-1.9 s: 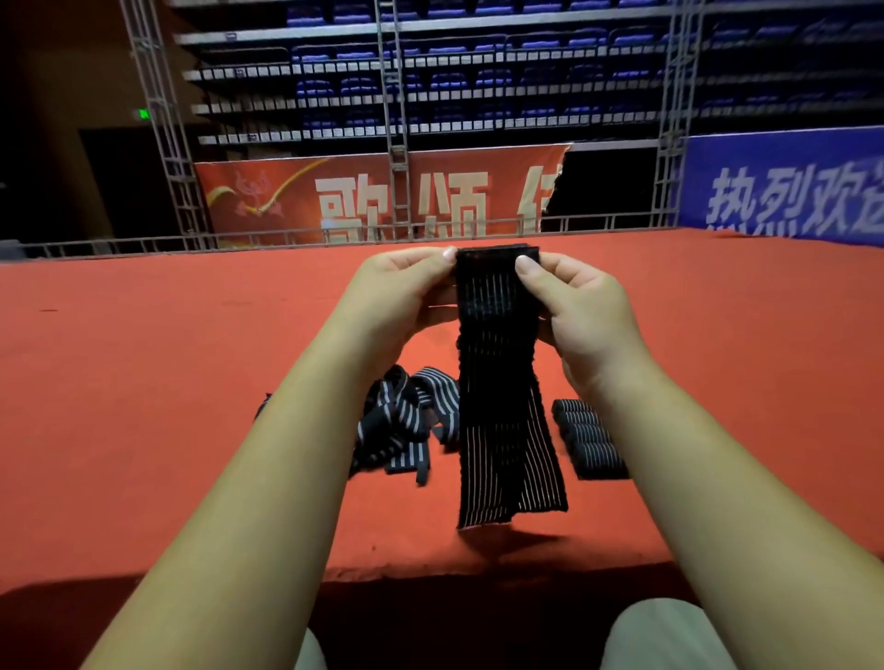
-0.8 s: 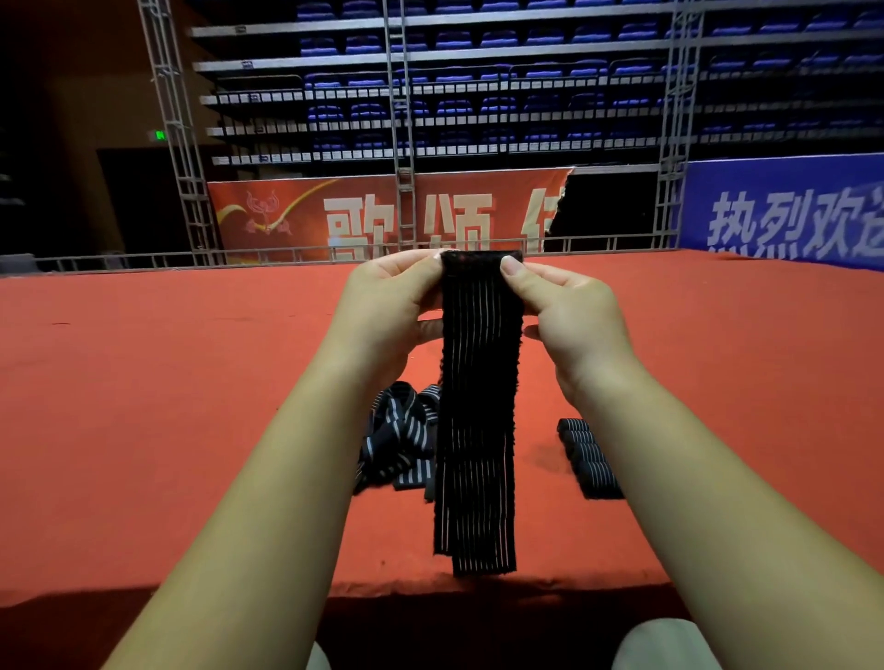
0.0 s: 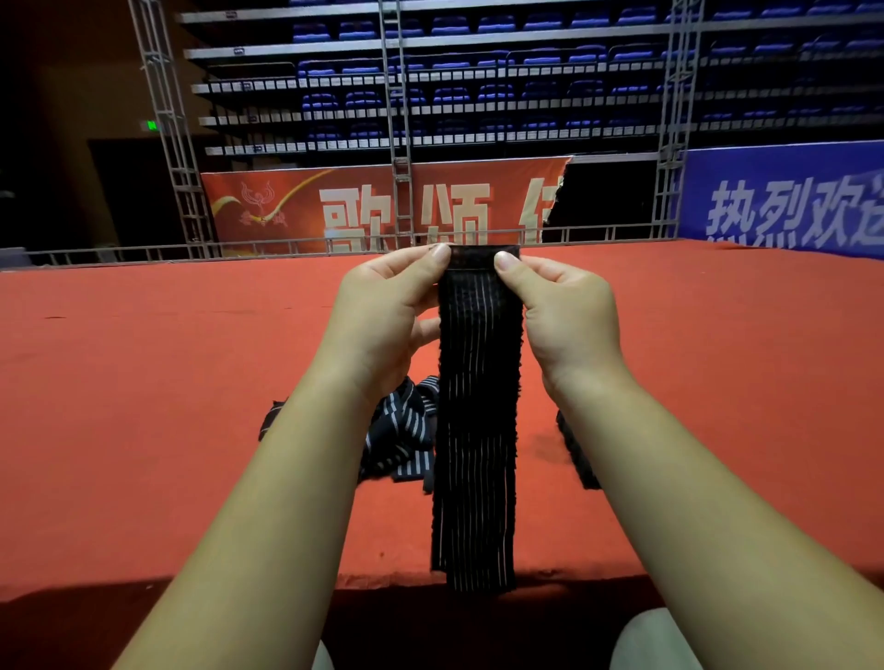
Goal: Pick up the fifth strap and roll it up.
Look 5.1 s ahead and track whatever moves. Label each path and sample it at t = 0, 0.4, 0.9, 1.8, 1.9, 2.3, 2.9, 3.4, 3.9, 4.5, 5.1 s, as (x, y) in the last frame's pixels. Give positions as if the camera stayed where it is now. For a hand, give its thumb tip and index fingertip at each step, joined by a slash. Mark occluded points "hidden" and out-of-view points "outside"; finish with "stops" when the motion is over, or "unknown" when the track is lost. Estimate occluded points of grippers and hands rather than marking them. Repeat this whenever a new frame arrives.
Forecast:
black pinstriped elastic strap (double layer): (478, 414) (476, 409) (474, 439) (470, 489) (471, 487) (469, 497) (473, 502) stops
left hand: (443, 257)/(462, 261) (440, 268)/(452, 269) (432, 283)/(447, 304) (442, 401)/(445, 392) (444, 398)/(450, 391) (448, 409)/(454, 403) (452, 422)/(457, 412) (454, 427)/(459, 414) (458, 418)/(461, 416) (459, 425)/(460, 417) (456, 416)/(459, 423)
right hand: (505, 262)/(498, 263) (499, 274)/(508, 266) (493, 287)/(483, 308) (479, 405)/(475, 396) (478, 404)/(474, 394) (483, 414)/(477, 410) (482, 419)/(477, 415) (487, 424)/(479, 411) stops

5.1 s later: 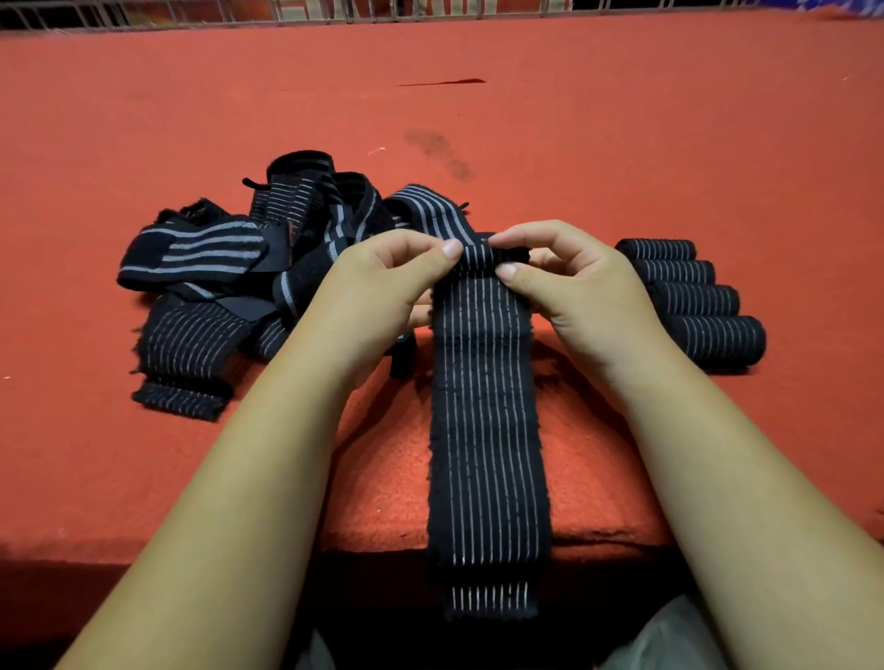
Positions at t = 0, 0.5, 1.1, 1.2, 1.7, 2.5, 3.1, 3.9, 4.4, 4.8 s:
black pinstriped elastic strap (double layer): (485, 398) (485, 395) (487, 390) (488, 388) (490, 382) (491, 359) (494, 342) (501, 311) (507, 310) (500, 330)
left hand: (451, 248)/(456, 263) (456, 271)/(453, 256) (454, 260)/(460, 254) (455, 266)/(459, 250) (457, 270)/(461, 285) (463, 266)/(463, 251) (466, 271)/(457, 276) (487, 303)/(475, 305) (484, 316)/(494, 316) (478, 361)/(478, 353)
right hand: (505, 274)/(495, 248) (509, 277)/(500, 248) (508, 269)/(499, 241) (514, 252)/(501, 241) (515, 268)/(511, 242) (518, 268)/(510, 242) (519, 264)/(515, 238) (533, 264)/(543, 222) (542, 258)/(554, 217) (532, 280)/(539, 237)

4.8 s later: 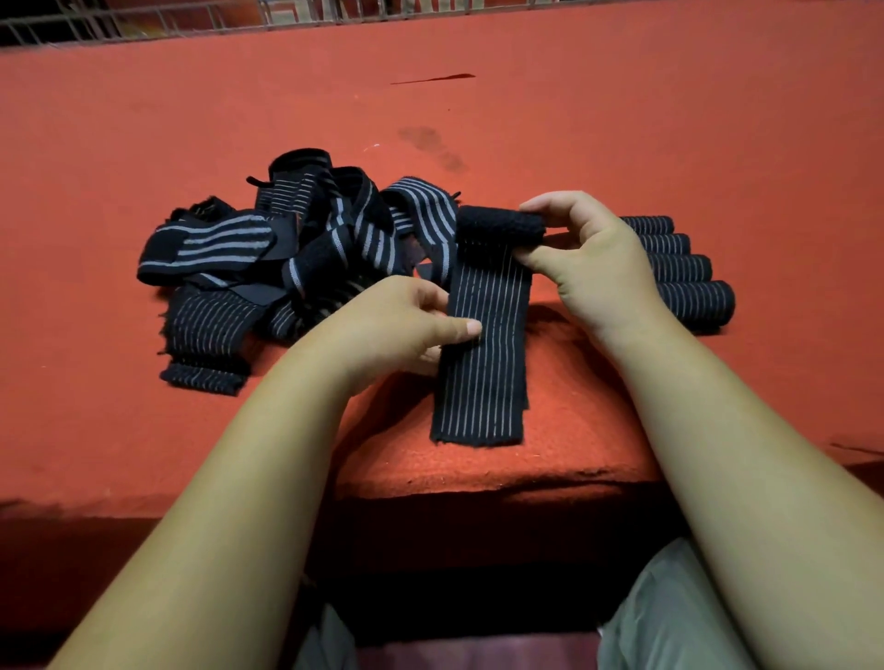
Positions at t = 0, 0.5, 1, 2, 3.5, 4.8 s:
black pinstriped elastic strap (double layer): (490, 301) (481, 292) (480, 284) (479, 274) (484, 256) (481, 249)
left hand: (472, 330)/(472, 324) (451, 222)/(459, 217) (452, 235)/(446, 213) (448, 251)/(438, 226) (452, 244)/(447, 222) (448, 241)/(446, 222)
right hand: (518, 254)/(523, 214) (510, 256)/(509, 214) (514, 241)/(506, 222) (506, 248)/(500, 224) (507, 249)/(497, 219) (516, 233)/(502, 217)

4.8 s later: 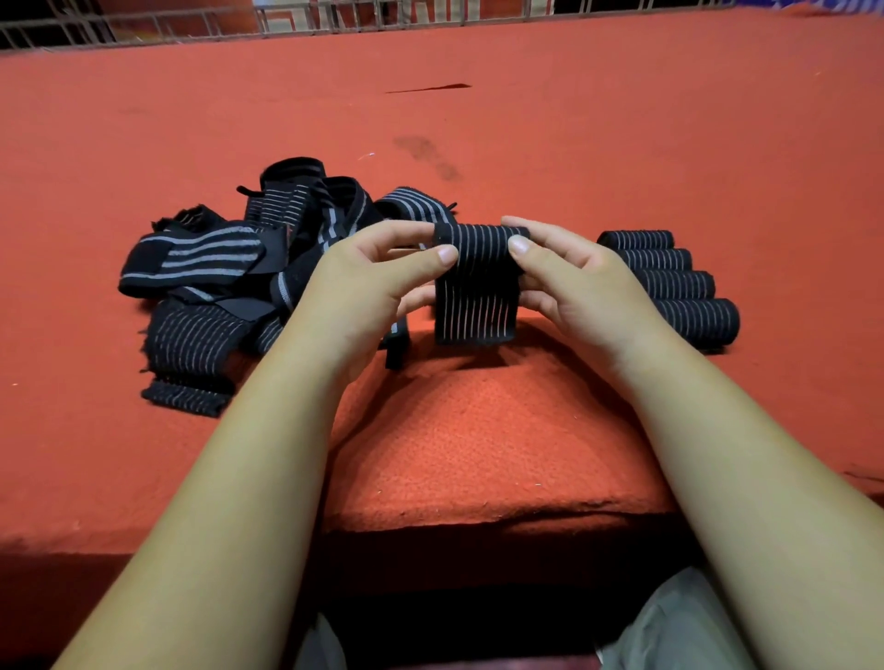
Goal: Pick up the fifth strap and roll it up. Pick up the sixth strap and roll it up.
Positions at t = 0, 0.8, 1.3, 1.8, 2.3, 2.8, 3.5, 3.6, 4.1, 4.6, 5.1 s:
black pinstriped elastic strap (double layer): (478, 265) (477, 260) (479, 257) (483, 262) (565, 225) (645, 211) (641, 228) (648, 228) stops
left hand: (443, 257)/(441, 237) (443, 258)/(444, 247) (448, 259)/(442, 239) (457, 277)/(449, 245) (541, 245)/(535, 210) (619, 227)/(614, 200) (623, 229)/(607, 213) (616, 229)/(601, 217) (477, 248)/(493, 238) (250, 271)/(260, 247) (237, 284)/(249, 247)
right hand: (515, 248)/(500, 231) (510, 263)/(502, 239) (510, 266)/(507, 224) (515, 261)/(503, 232) (605, 221)/(602, 180) (684, 208)/(687, 175) (683, 234)/(688, 208) (695, 233)/(698, 207) (594, 210)/(587, 196) (422, 244)/(400, 238) (355, 238)/(334, 239)

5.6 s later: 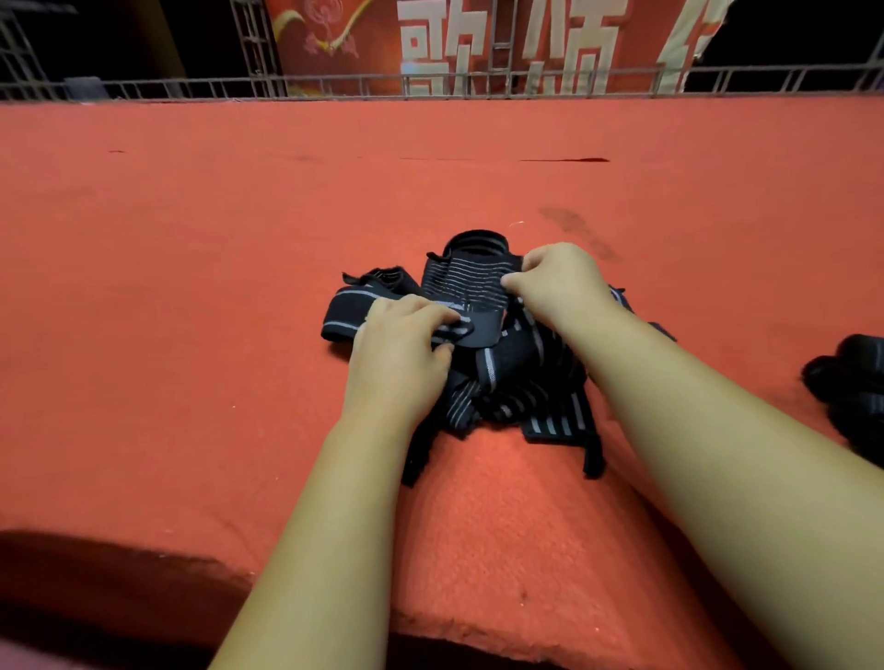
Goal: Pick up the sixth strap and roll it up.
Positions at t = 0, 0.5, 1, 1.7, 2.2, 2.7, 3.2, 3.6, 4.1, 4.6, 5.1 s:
black pinstriped elastic strap with frayed edges: (472, 276) (531, 197) (773, 14) outside outside outside outside outside outside (735, 521) (721, 507)
left hand: (443, 343)/(456, 316) (463, 338)/(478, 312) (584, 258)/(526, 201) (811, 359)/(827, 370) (835, 391)/(837, 355) (721, 344)/(743, 342) outside outside outside (703, 324)/(693, 341) (508, 314)/(514, 271)
right hand: (510, 280)/(522, 293) (631, 130)/(619, 125) outside outside outside outside outside outside outside (789, 334)/(776, 348) (698, 323)/(690, 336)

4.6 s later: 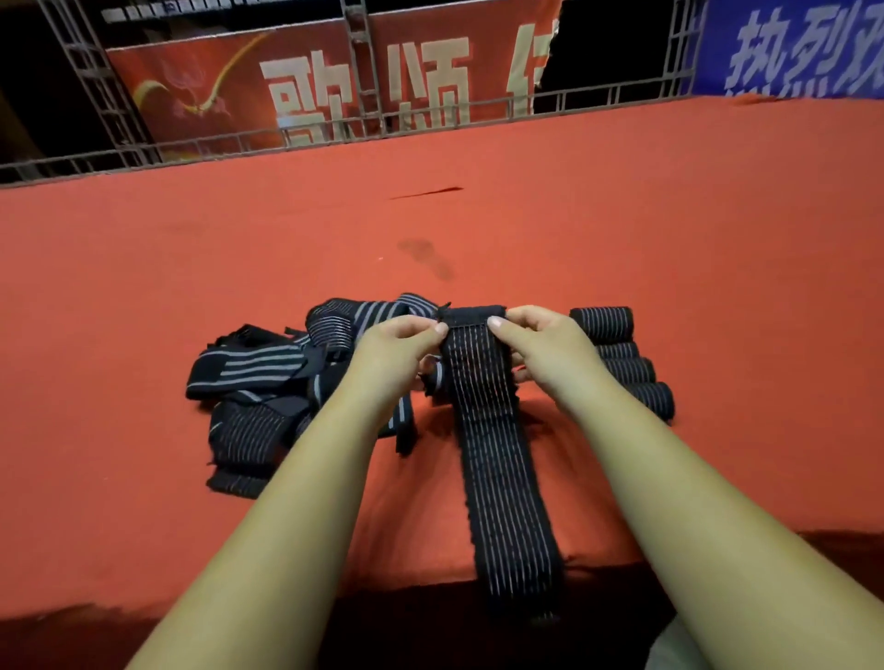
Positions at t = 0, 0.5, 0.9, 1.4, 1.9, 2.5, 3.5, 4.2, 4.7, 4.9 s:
black pinstriped elastic strap with frayed edges: (496, 456) (493, 447) (488, 441) (485, 439) (465, 417) (471, 417) (471, 437) (486, 418) (459, 414) (387, 382)
black pinstriped elastic strap: (330, 327) (341, 324) (335, 325) (325, 299) (325, 218) (438, 250) (396, 275) (415, 307) (419, 257) (350, 196)
left hand: (443, 327)/(445, 339) (337, 345)/(340, 309) (324, 318)/(330, 310) (312, 285)/(320, 284) (309, 173)/(320, 164) (432, 245)/(442, 239) (383, 276)/(387, 264) (386, 339)/(410, 298) (372, 227)/(380, 216) (328, 151)/(326, 171)
right hand: (491, 323)/(491, 333) (453, 325)/(451, 335) (447, 325)/(441, 332) (434, 324)/(429, 331) (435, 294)/(428, 297) (454, 285)/(444, 286) (403, 330)/(404, 329) (489, 258)/(482, 261) (505, 219)/(496, 233) (556, 169)/(544, 162)

